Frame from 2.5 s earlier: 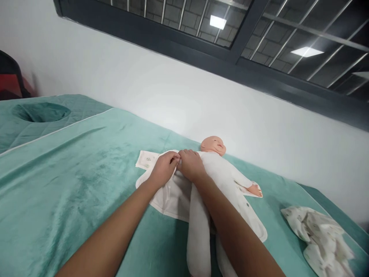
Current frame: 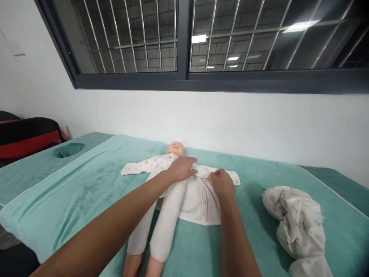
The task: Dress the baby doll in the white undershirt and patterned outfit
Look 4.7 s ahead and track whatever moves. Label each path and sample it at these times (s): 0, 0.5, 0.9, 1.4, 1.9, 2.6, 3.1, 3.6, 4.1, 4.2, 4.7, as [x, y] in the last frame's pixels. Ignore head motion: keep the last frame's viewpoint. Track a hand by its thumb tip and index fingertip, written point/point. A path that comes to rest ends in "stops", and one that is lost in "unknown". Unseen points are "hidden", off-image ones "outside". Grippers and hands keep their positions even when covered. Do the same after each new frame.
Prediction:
baby doll with white cloth body: [169, 183] [169, 182] [162, 182] [160, 180] [167, 184] [163, 189] stops
white patterned baby shirt: [183, 187] [185, 186] [181, 188] [185, 188] [181, 179] [168, 179] [161, 177] [158, 177] [155, 176] stops
white patterned baby pants: [298, 225] [298, 225] [298, 225] [298, 225] [298, 225] [298, 225] [298, 225] [298, 225] [298, 225] [298, 225] [277, 226]
left hand: [196, 171]/[196, 163] [198, 169]/[204, 166] [187, 164]/[195, 166] [190, 168]/[194, 167] [194, 158]/[193, 158] [151, 167]/[152, 170] [143, 164]/[142, 175] [138, 165]/[141, 166] [129, 172]/[133, 169] [131, 171]/[134, 169] [141, 171]/[143, 170]
right hand: [214, 174]/[214, 176] [224, 171]/[225, 168] [205, 171]/[207, 175] [209, 162]/[210, 168] [191, 168]/[192, 158] [180, 172]/[177, 167] [175, 161]/[175, 162] [167, 153]/[170, 149] [181, 232]/[180, 204] [218, 223]/[221, 200] [258, 197]/[260, 197]

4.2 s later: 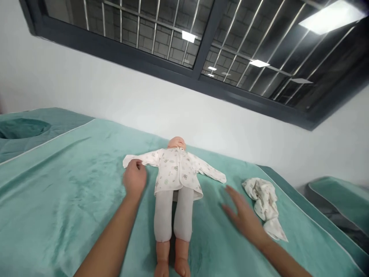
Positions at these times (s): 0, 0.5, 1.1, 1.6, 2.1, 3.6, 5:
white patterned baby pants: [265, 202] [260, 204] [170, 172] [169, 185] hidden [181, 232] [179, 229]
left hand: [140, 165]/[143, 163] [154, 165]/[154, 164] [159, 177]/[166, 169] [174, 128]/[176, 131] [181, 104]/[174, 115] [188, 199]/[196, 190] [182, 180]/[184, 168]
right hand: [226, 207]/[226, 189] [249, 186]/[248, 186] [167, 158]/[167, 160] [195, 146]/[199, 140] [251, 197]/[198, 172] [226, 145]/[193, 150] [207, 193]/[175, 188]

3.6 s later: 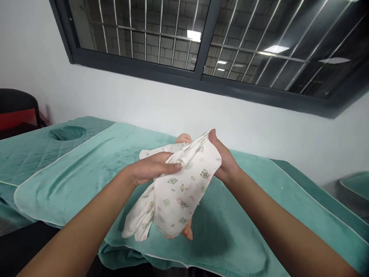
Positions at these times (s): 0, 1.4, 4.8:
baby doll with white cloth body: [183, 185] [183, 185] [189, 173]
white patterned baby pants: [178, 187] [180, 187] [188, 223]
left hand: [181, 165]/[190, 165] [180, 158]/[184, 152] [187, 209]/[192, 205]
right hand: [212, 132]/[190, 139] [198, 168]/[177, 168] [202, 211]/[200, 206]

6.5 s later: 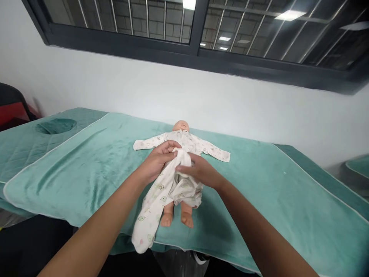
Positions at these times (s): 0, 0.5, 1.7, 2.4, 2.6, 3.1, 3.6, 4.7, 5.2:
white patterned baby pants: [170, 186] [170, 188] [176, 194] [177, 191] [173, 200] [163, 222] [170, 216] [167, 192] [172, 193]
left hand: [180, 153]/[179, 148] [176, 172]/[177, 167] [180, 180]/[183, 174] [174, 174]/[177, 169] [165, 184]/[165, 178] [157, 221]/[158, 209] unknown
right hand: [180, 168]/[179, 162] [180, 153]/[176, 154] [180, 164]/[173, 163] [174, 171]/[167, 169] [168, 192]/[165, 188] [168, 199]/[173, 203] [168, 199]/[174, 201] [172, 181]/[168, 173] [184, 162]/[185, 157]

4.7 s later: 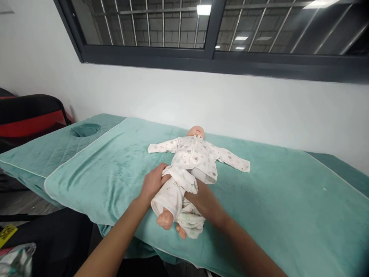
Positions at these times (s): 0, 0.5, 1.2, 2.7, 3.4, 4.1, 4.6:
baby doll with white cloth body: [191, 168] [189, 168] [189, 168] [189, 168] [191, 160] [192, 153] [193, 154]
white patterned baby pants: [179, 200] [184, 201] [182, 202] [186, 201] [185, 188] [188, 188] [189, 189]
left hand: [170, 173]/[169, 172] [178, 173]/[181, 164] [154, 155]/[154, 155] [174, 177]/[166, 180] [178, 146]/[177, 150] [182, 148]/[179, 153] [179, 156]/[178, 155]
right hand: [184, 189]/[181, 180] [197, 170]/[198, 164] unknown

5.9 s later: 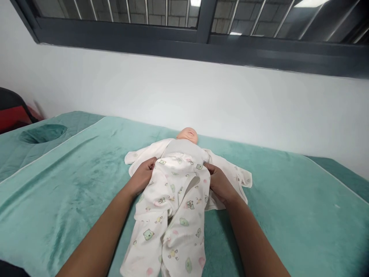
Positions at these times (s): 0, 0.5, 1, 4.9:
white patterned baby pants: [172, 212] [172, 216] [171, 216] [175, 204]
left hand: [164, 169]/[160, 172] [161, 163]/[162, 161] [169, 165]/[161, 167] [163, 155]/[163, 157]
right hand: [198, 176]/[200, 175] [199, 176]/[202, 174] [195, 170]/[199, 174] [200, 163]/[201, 166]

